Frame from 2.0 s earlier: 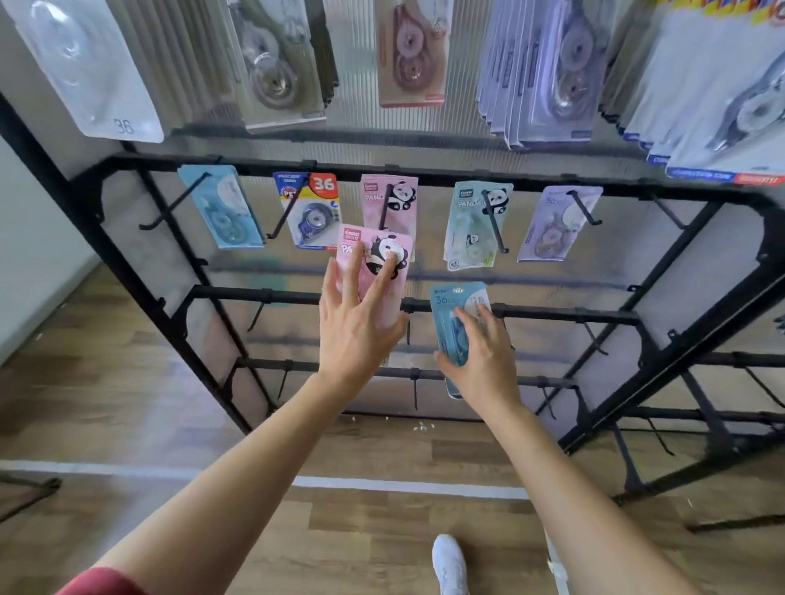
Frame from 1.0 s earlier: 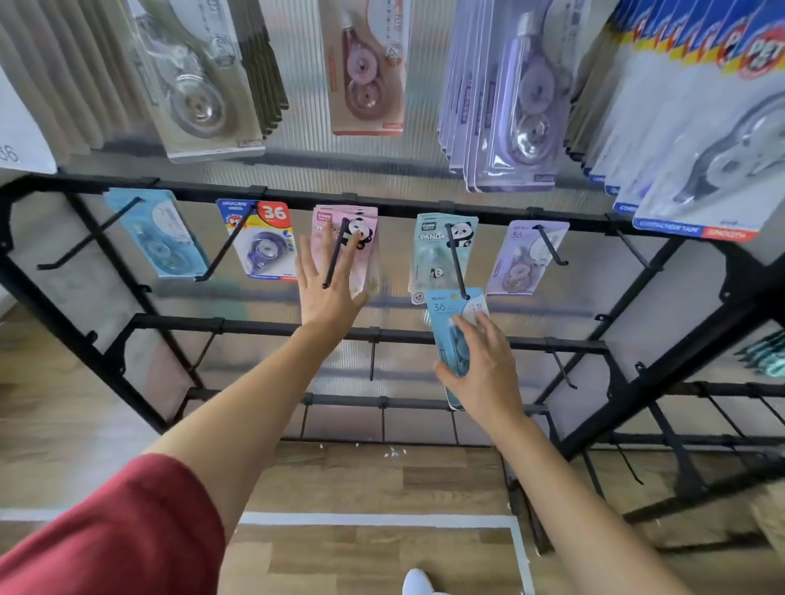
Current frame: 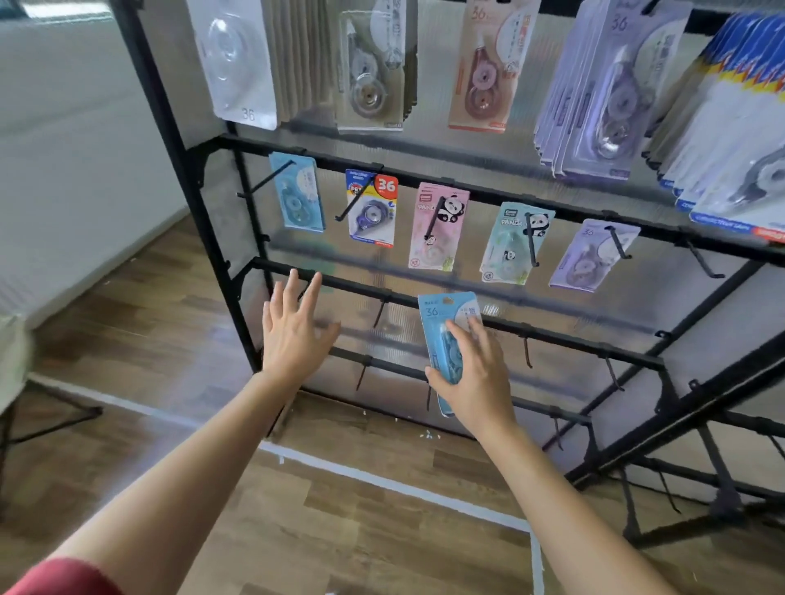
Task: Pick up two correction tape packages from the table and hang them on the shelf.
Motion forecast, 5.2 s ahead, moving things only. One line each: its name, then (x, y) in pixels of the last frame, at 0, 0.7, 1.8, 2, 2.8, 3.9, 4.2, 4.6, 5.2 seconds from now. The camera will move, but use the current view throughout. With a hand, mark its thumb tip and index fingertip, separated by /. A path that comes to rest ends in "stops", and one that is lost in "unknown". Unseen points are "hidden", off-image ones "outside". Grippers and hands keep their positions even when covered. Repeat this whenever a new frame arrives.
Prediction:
blue correction tape package: (451, 346) (295, 283) (287, 199) stops
left hand: (334, 318)/(313, 270) (215, 277)/(201, 231) (238, 245)/(231, 203) (249, 241)/(244, 199) (168, 369)/(159, 333) unknown
right hand: (425, 365)/(448, 320) (268, 303)/(293, 266) (265, 222)/(283, 189) (274, 220)/(287, 181) (205, 357)/(218, 321) outside unknown

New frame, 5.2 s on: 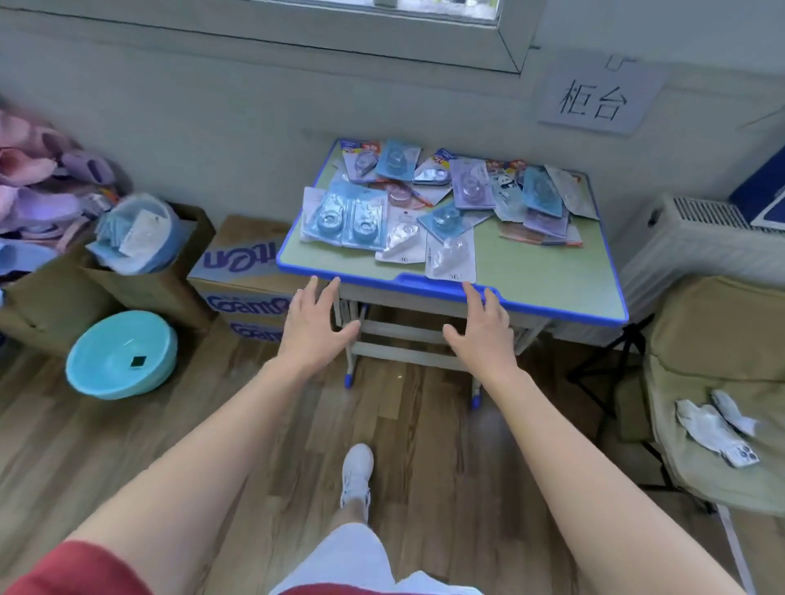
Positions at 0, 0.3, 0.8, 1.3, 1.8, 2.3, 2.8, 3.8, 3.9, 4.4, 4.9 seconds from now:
blue correction tape package: (365, 218) (365, 218) (365, 218) (374, 212) (383, 221) (449, 305) outside hidden hidden hidden hidden
white correction tape package: (450, 254) (450, 254) (450, 254) (459, 252) (474, 278) (545, 399) outside hidden hidden hidden hidden
left hand: (356, 318)/(332, 274) (372, 239)/(356, 204) (388, 230)/(368, 196) (393, 230)/(380, 195) (402, 240)/(394, 203) (468, 333)/(473, 284) outside unknown
right hand: (447, 323)/(469, 280) (433, 267)/(459, 239) (424, 268)/(453, 236) (431, 268)/(462, 238) (444, 294)/(481, 266) (500, 414)/(560, 389) outside unknown

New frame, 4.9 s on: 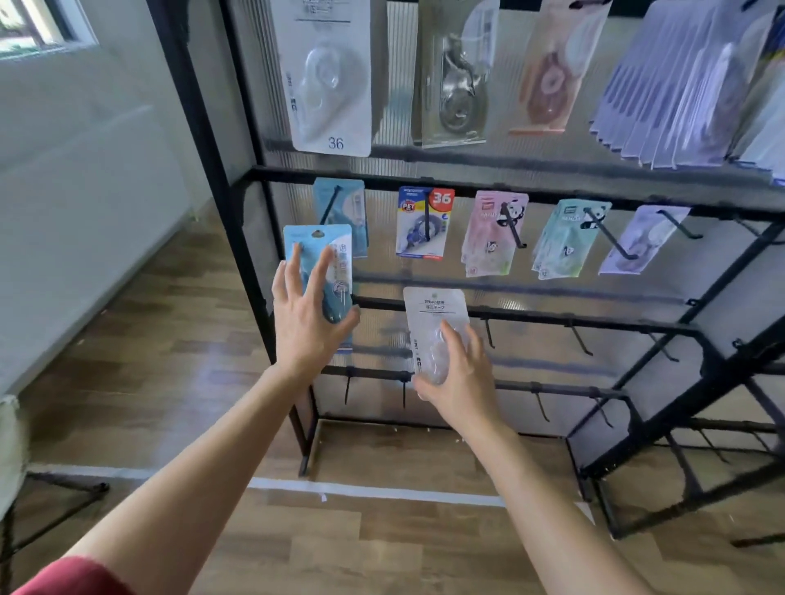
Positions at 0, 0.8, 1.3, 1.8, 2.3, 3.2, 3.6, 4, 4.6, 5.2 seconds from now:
blue correction tape package: (319, 285) (322, 272) (316, 277) (332, 242) (341, 223) stops
white correction tape package: (438, 340) (425, 312) (416, 307) (433, 301) (453, 300) (416, 275) (346, 101) (325, 58) (319, 64) (319, 64)
left hand: (354, 306)/(327, 249) (351, 294)/(327, 237) (345, 301)/(321, 245) (357, 261)/(336, 212) (359, 238)/(347, 194) (305, 254)/(267, 203) (273, 170)/(240, 106) (270, 159)/(241, 94) (298, 185)/(268, 126) (351, 276)/(309, 212)
right hand: (414, 373)/(444, 318) (405, 342)/(430, 290) (394, 339)/(418, 287) (413, 329)/(438, 283) (431, 328)/(458, 285) (388, 326)/(421, 258) (315, 176)/(346, 85) (288, 127)/(316, 33) (315, 172)/(335, 98) (418, 284)/(438, 214)

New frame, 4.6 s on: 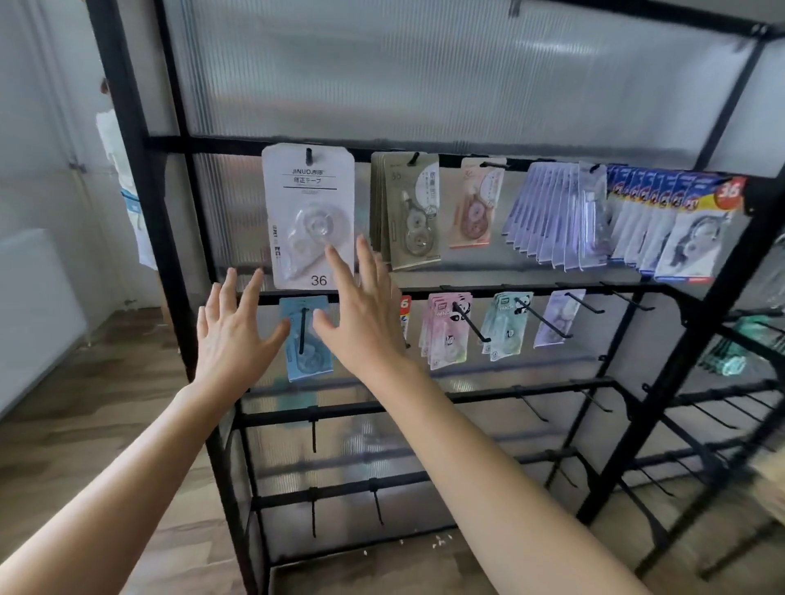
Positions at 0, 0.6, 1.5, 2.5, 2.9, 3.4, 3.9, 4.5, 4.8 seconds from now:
left hand: (287, 315)/(254, 265) (352, 396)/(306, 341) unknown
right hand: (315, 305)/(330, 242) (427, 395)/(433, 330) unknown

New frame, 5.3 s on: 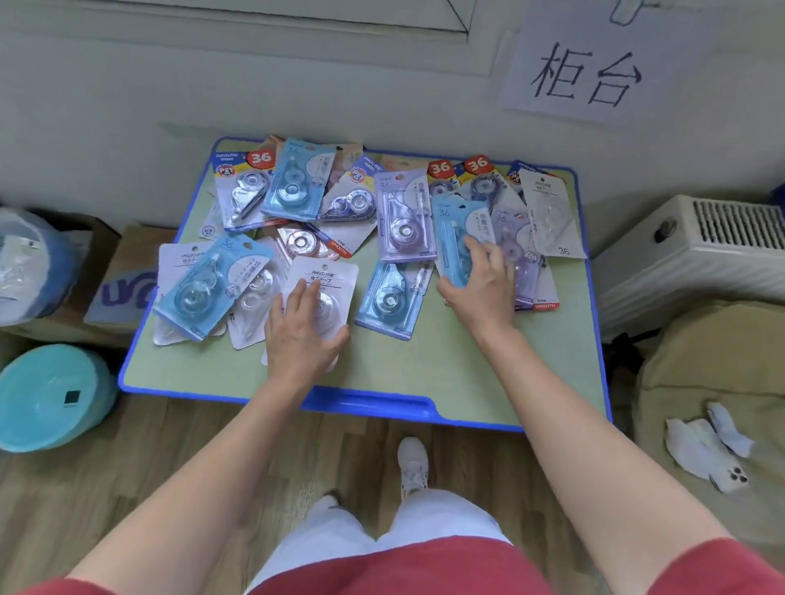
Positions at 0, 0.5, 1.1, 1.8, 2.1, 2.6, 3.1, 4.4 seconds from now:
white correction tape package: (315, 309) (349, 348) outside outside hidden hidden hidden hidden
blue correction tape package: (466, 242) (489, 413) outside hidden hidden hidden hidden hidden
left hand: (342, 322)/(312, 279) (361, 381)/(363, 320) outside outside unknown
right hand: (444, 276)/(469, 235) (441, 444)/(492, 420) outside unknown

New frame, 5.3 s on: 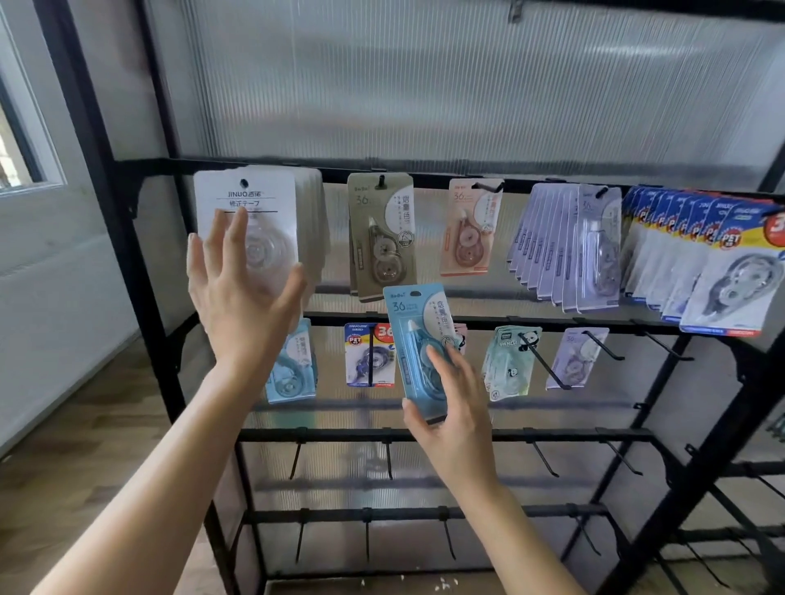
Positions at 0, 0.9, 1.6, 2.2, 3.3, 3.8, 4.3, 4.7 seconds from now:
white correction tape package: (248, 243) (253, 303) stops
blue correction tape package: (424, 350) (422, 356) (513, 422) (564, 481) (267, 452) (256, 421) (280, 364) (280, 363)
left hand: (295, 262)/(236, 204) (309, 276)/(225, 216) (424, 404)/(388, 334) (429, 499)/(391, 434) (232, 485)/(205, 428) (210, 486)/(188, 429) (221, 468)/(200, 413) (225, 484)/(209, 431)
right hand: (406, 399)/(430, 348) (403, 405)/(429, 355) (490, 473)/(517, 420) (547, 543)/(561, 479) (259, 519)/(286, 461) (241, 470)/(268, 420) (266, 409)/(287, 364) (271, 440)/(290, 392)

